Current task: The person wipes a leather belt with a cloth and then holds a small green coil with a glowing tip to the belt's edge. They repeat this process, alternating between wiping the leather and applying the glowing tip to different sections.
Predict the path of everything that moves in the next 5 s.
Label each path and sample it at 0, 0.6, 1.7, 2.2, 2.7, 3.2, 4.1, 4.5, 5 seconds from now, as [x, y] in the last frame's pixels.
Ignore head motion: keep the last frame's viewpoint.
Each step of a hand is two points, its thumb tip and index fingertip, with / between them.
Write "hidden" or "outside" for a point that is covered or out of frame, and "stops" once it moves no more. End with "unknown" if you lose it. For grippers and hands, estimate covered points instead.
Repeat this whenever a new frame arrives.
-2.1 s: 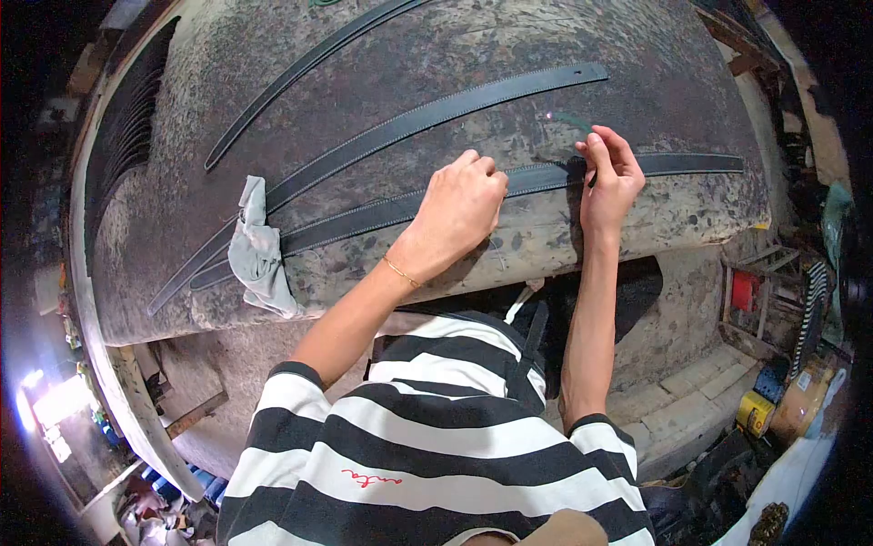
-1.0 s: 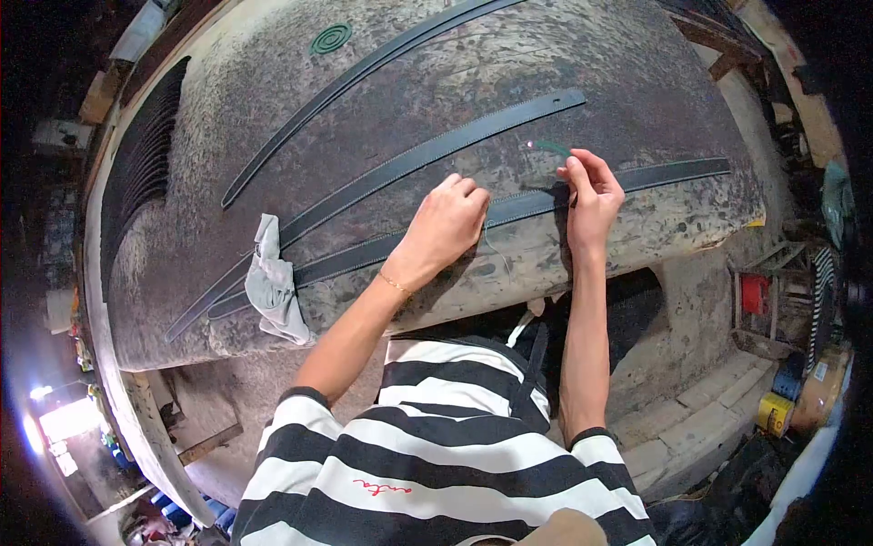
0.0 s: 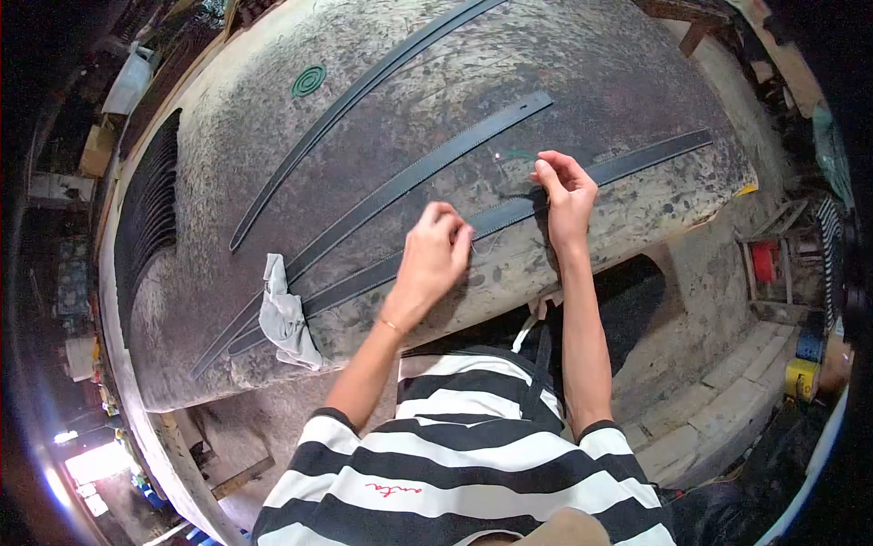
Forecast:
left hand: [464, 225]/[459, 222] [475, 233]/[467, 222] [475, 239]/[471, 234] [465, 218]/[464, 219] [468, 246]/[458, 187] [452, 252]/[446, 175] [444, 237]/[436, 220] [463, 243]/[458, 242] [461, 227]/[462, 233]

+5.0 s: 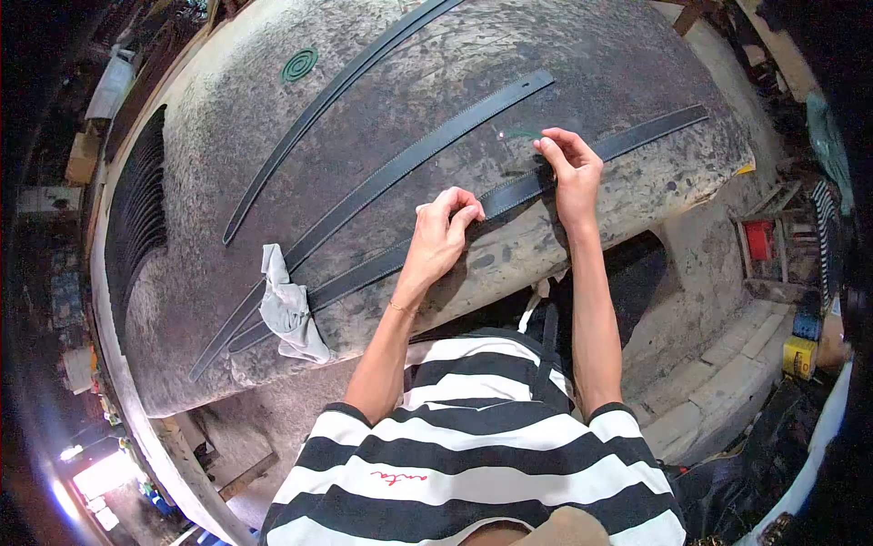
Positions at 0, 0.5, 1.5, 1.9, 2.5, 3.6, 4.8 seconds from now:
grey wiping cloth: [286, 308] [286, 308] [286, 308] [286, 308] [286, 308] [345, 256] [453, 208]
green coil piece with glowing tip: [531, 134] [531, 139] [513, 206] [512, 204] [515, 199] [572, 122] [637, 220]
left hand: [469, 206]/[470, 212] [472, 218]/[471, 219] [482, 244]/[479, 245] [482, 244]/[479, 245] [433, 262]/[422, 246] [342, 283]/[325, 259] [462, 241]/[459, 217]
right hand: [543, 139]/[542, 133] [540, 144]/[539, 138] [518, 194]/[519, 192] [519, 194]/[519, 191] [523, 189]/[522, 185] [578, 127]/[572, 118] [645, 234]/[646, 223]

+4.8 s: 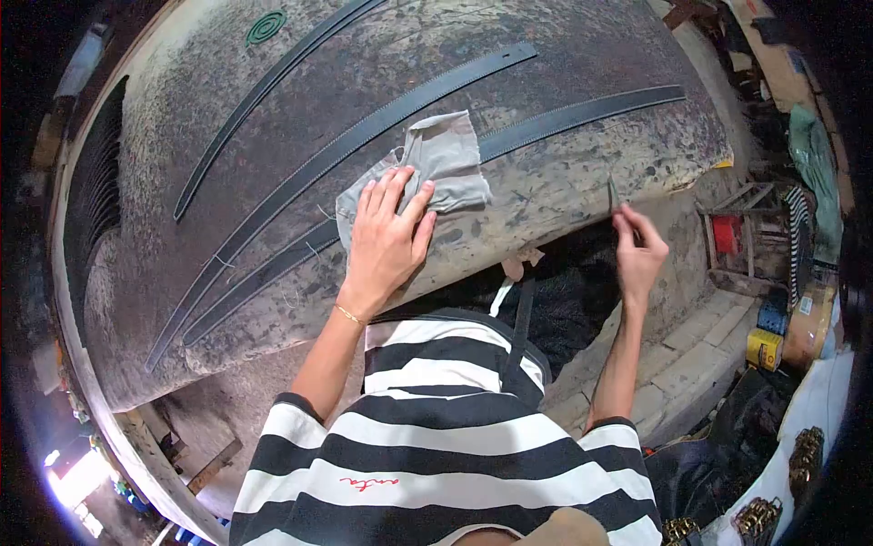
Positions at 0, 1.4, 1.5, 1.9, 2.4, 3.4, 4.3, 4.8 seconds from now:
grey wiping cloth: [420, 177] [312, 215] stops
green coil piece with glowing tip: [615, 202] [461, 139] [459, 138] [443, 141] [447, 141] stops
black stitched leather belt: [416, 172] [387, 186] [387, 185] [384, 183] [383, 184] hidden [383, 184] [384, 183]
left hand: [429, 213]/[427, 187] [411, 195]/[404, 174] [410, 192]/[402, 176] [407, 180]/[398, 177] [402, 178]/[398, 174] unknown
right hand: [623, 216]/[624, 205] [474, 137]/[467, 124] [472, 139]/[465, 125] [459, 138]/[454, 132] [461, 137]/[456, 132] [468, 138]/[462, 127] stops

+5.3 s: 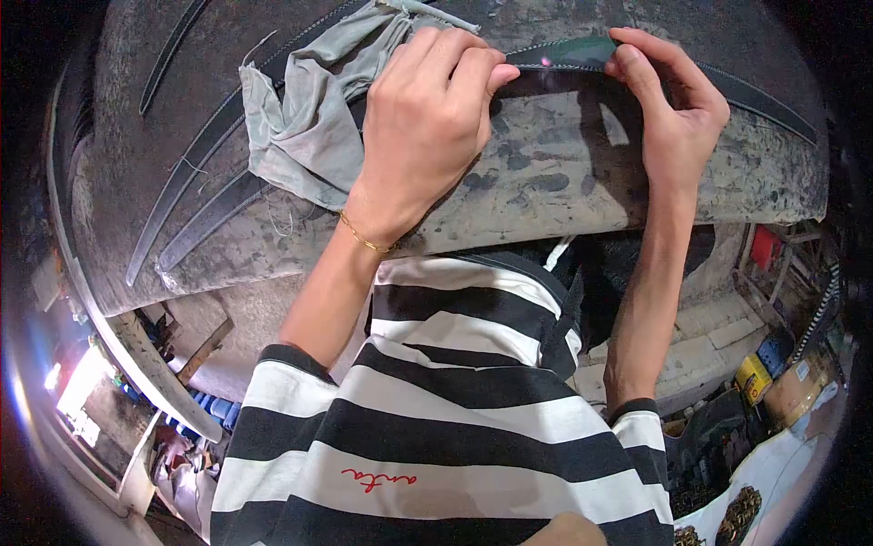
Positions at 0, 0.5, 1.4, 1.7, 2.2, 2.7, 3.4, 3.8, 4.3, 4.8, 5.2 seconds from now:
grey wiping cloth: [315, 108] [315, 108] [482, 54] [485, 53] [502, 37] [443, 34] [446, 38] [442, 45] [194, 141] [205, 168] [228, 164]
green coil piece with glowing tip: [597, 41] [601, 38] [769, 119] [786, 228] [783, 247] [790, 155] [770, 150] [777, 147] [782, 145] [775, 149] [781, 153]
black stitched leather belt: [456, 67] [456, 68] [431, 103] stops
right hand: [627, 52]/[617, 33] [630, 51]/[621, 32] [768, 142]/[764, 117] [781, 237]/[783, 225] [778, 244]/[788, 244] [781, 166]/[782, 156] [768, 160]/[774, 150] [771, 162]/[774, 148] [772, 161]/[775, 150] [771, 159]/[776, 157] [773, 166]/[779, 161]

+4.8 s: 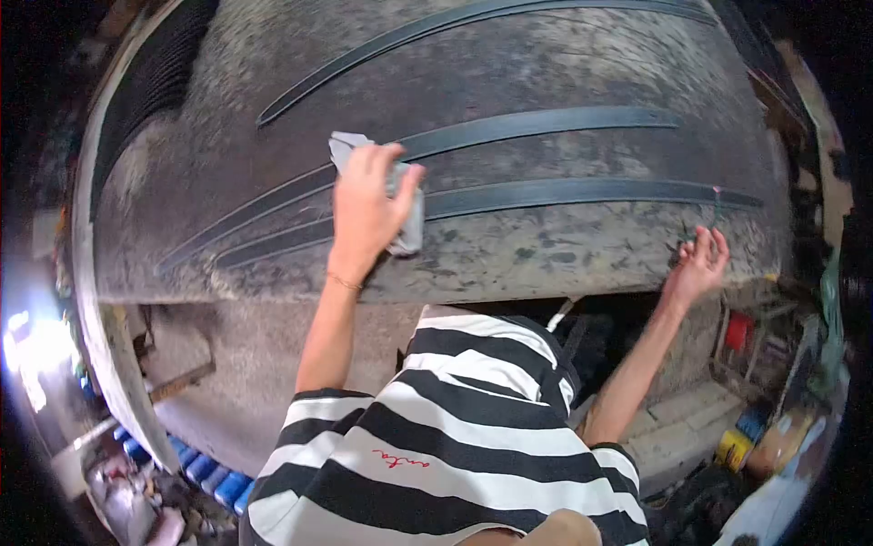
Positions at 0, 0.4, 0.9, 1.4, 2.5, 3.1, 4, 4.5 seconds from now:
grey wiping cloth: [382, 188] [408, 193] [350, 200] [369, 243] [559, 166] [631, 168] [499, 115] [499, 115]
green coil piece with glowing tip: [711, 224] [714, 226] [717, 229] [720, 235] [714, 234] [728, 251] [710, 226] [683, 198]
black stitched leather belt: [477, 199] [477, 199] [467, 188] [544, 205] stops
left hand: [418, 171]/[399, 154] [457, 220]/[445, 190] [462, 206]/[452, 176] [479, 266]/[469, 258] [589, 231]/[589, 190] [633, 219]/[628, 197] [655, 191]/[655, 173] [608, 164]/[603, 149]
right hand: [707, 232]/[712, 230] [708, 235]/[715, 231] [710, 238]/[716, 232] [713, 244]/[720, 239] [709, 238]/[718, 233] [726, 261]/[728, 254] [710, 235]/[712, 227] [687, 205]/[684, 202]

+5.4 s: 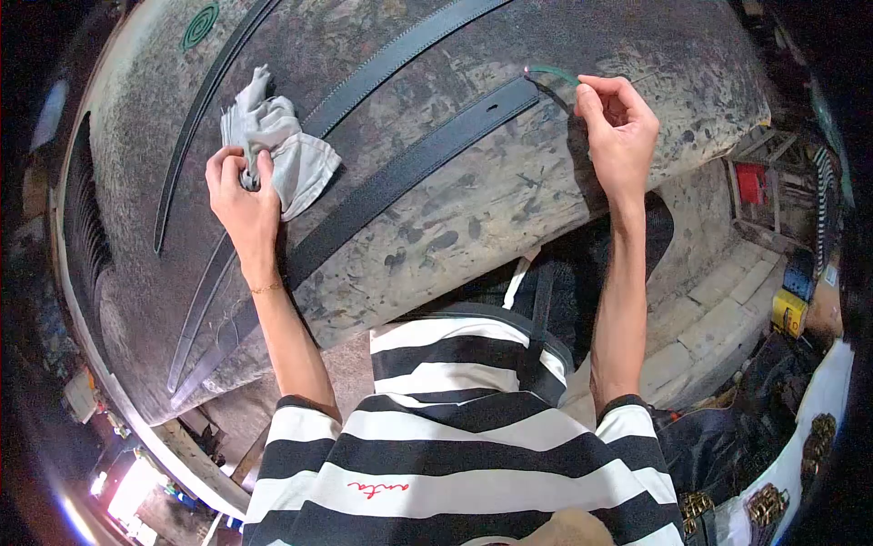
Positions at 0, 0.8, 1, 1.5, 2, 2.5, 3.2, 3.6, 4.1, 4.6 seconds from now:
grey wiping cloth: [277, 147] [274, 155] [276, 157] [275, 155] [275, 156] [275, 156] [274, 155] [517, 43] [533, 65] [514, 73]
green coil piece with glowing tip: [569, 76] [561, 78] [567, 76] [562, 77] [567, 76] [562, 76] [574, 74] [645, 77] [658, 80] [688, 181]
left hand: [263, 154]/[247, 165] [259, 163]/[246, 152] [259, 161]/[246, 153] [260, 160]/[247, 157] [258, 157]/[247, 170] [260, 161]/[247, 147] [257, 159]/[245, 163] [506, 80]/[507, 62] [531, 107]/[529, 76] [518, 101]/[496, 83]
right hand: [580, 84]/[577, 80] [574, 88]/[572, 84] [578, 84]/[576, 80] [575, 89]/[571, 83] [579, 85]/[575, 79] [575, 88]/[572, 82] [586, 82]/[583, 76] [655, 88]/[650, 78] [667, 98]/[662, 88] [690, 191]/[696, 182]

